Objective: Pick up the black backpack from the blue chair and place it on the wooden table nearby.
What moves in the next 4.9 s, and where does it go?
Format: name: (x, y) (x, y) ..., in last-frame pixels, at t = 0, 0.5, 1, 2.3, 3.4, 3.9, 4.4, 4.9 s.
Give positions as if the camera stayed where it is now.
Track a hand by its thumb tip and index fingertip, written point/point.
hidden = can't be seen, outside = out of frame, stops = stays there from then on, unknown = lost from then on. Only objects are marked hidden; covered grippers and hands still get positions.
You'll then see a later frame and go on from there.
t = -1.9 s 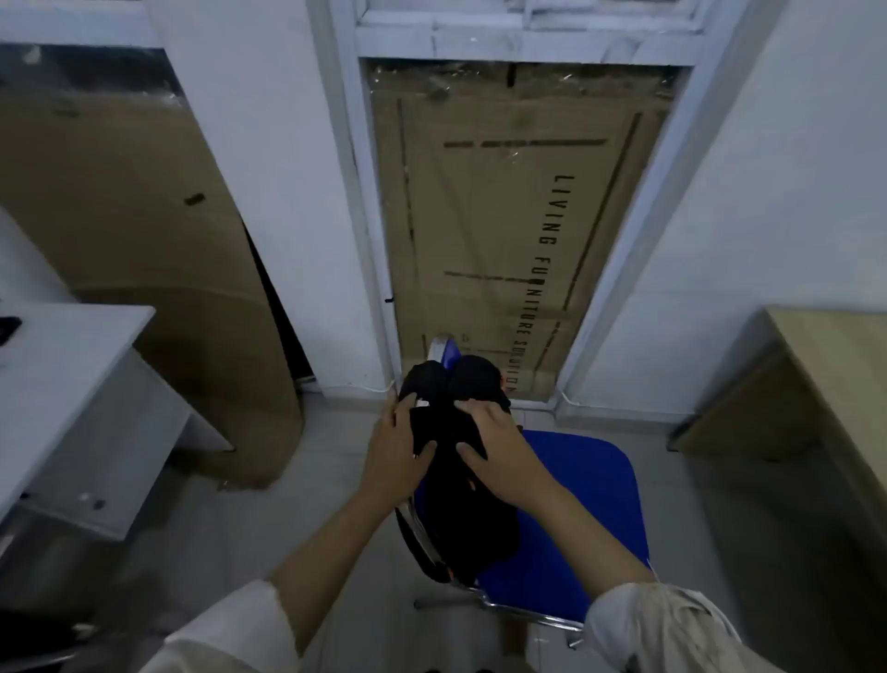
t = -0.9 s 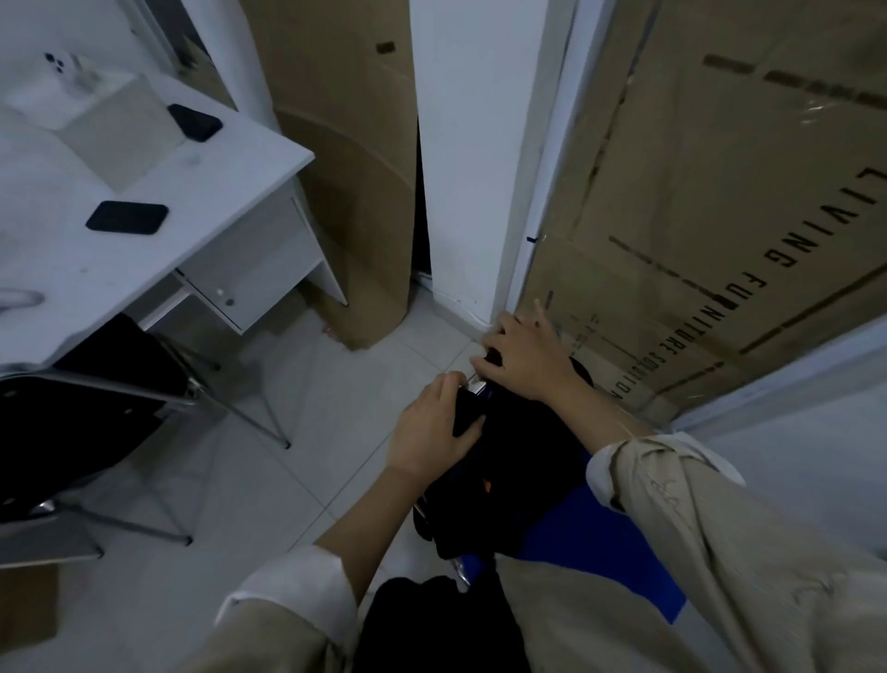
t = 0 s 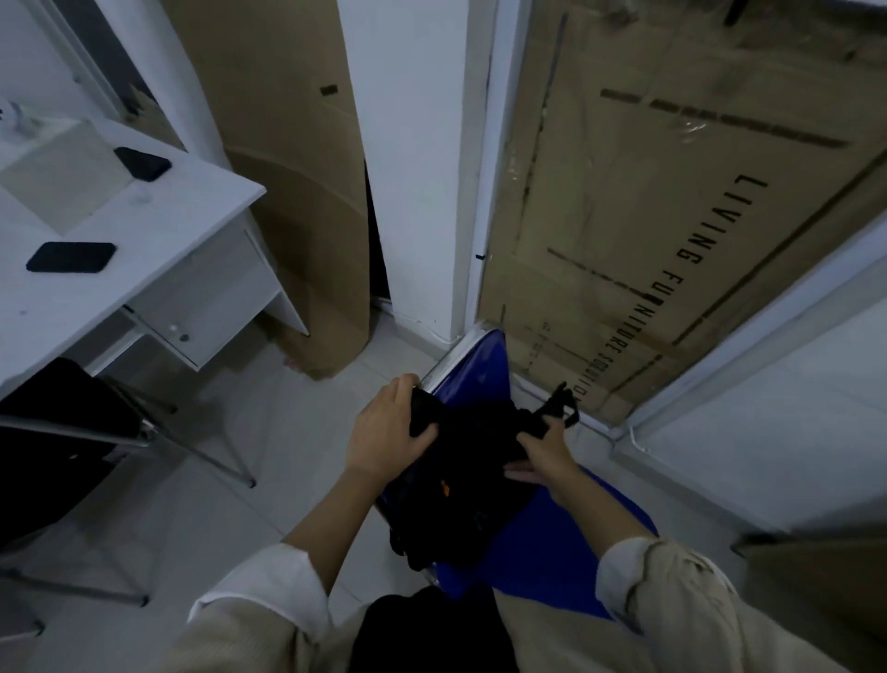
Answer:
black backpack: (464, 479) (464, 482) (448, 496) (429, 637) outside hidden outside outside
left hand: (436, 422)/(419, 392) (435, 423)/(418, 388) (414, 465)/(396, 404) outside/(332, 597) outside unknown
right hand: (513, 434)/(540, 411) (525, 493)/(544, 440) (475, 461)/(472, 427) outside/(450, 670) unknown

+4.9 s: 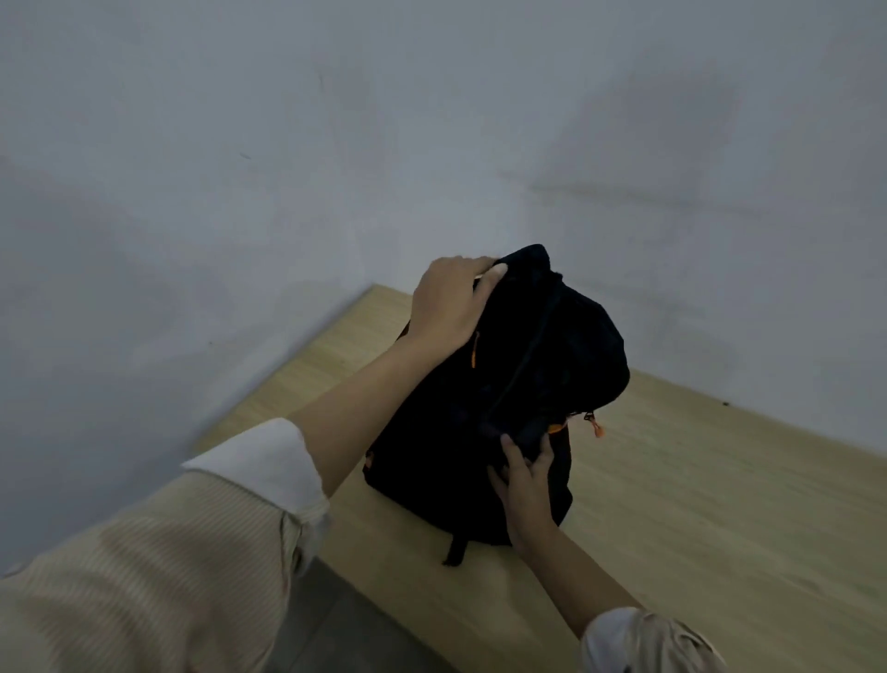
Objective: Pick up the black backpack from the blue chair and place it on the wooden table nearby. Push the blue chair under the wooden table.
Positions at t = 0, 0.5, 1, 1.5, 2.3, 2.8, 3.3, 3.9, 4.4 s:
left hand: (503, 261)/(498, 259) (459, 435)/(447, 401) (446, 485)/(439, 436) (414, 560)/(409, 509) outside outside unknown
right hand: (500, 439)/(542, 426) (495, 419)/(524, 391) (504, 470)/(514, 430) (520, 573)/(529, 511) outside outside unknown

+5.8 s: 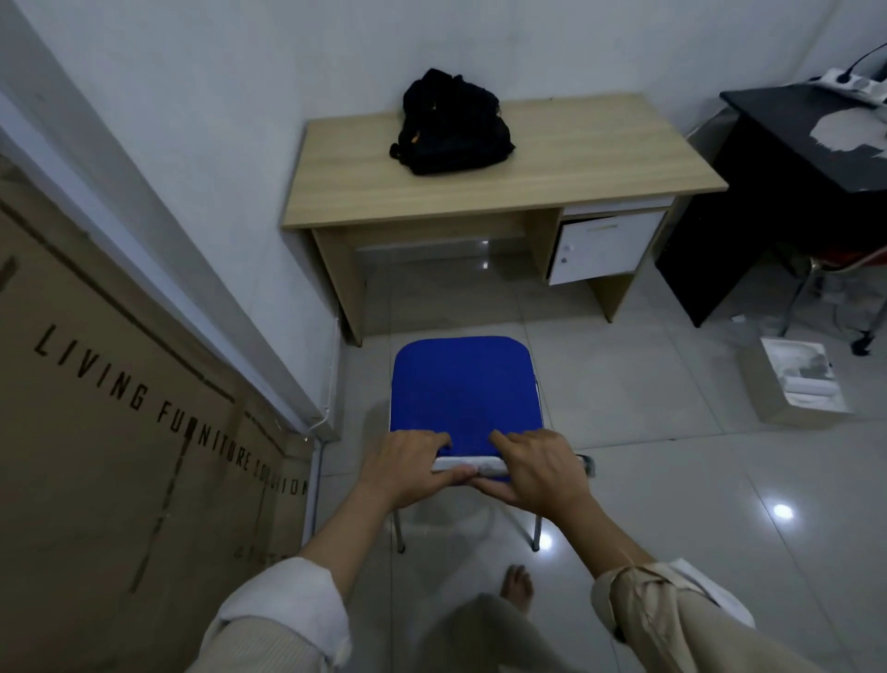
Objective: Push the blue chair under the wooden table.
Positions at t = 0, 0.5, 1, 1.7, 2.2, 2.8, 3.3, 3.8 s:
blue chair with metal frame: (467, 416) (467, 343) (469, 275) (473, 227) (472, 213) (475, 202) (475, 191) (477, 195)
left hand: (476, 466)/(449, 451) (476, 344)/(449, 340) (479, 257)/(453, 263) (468, 182)/(448, 197) (472, 177)/(453, 190) (476, 177)/(456, 189) (477, 178)/(460, 183) (478, 185)/(464, 168)
right hand: (467, 473)/(504, 458) (470, 353)/(499, 344) (475, 268)/(499, 261) (465, 195)/(486, 190) (470, 184)/(490, 180) (472, 184)/(493, 180) (471, 185)/(494, 180) (490, 194)/(499, 171)

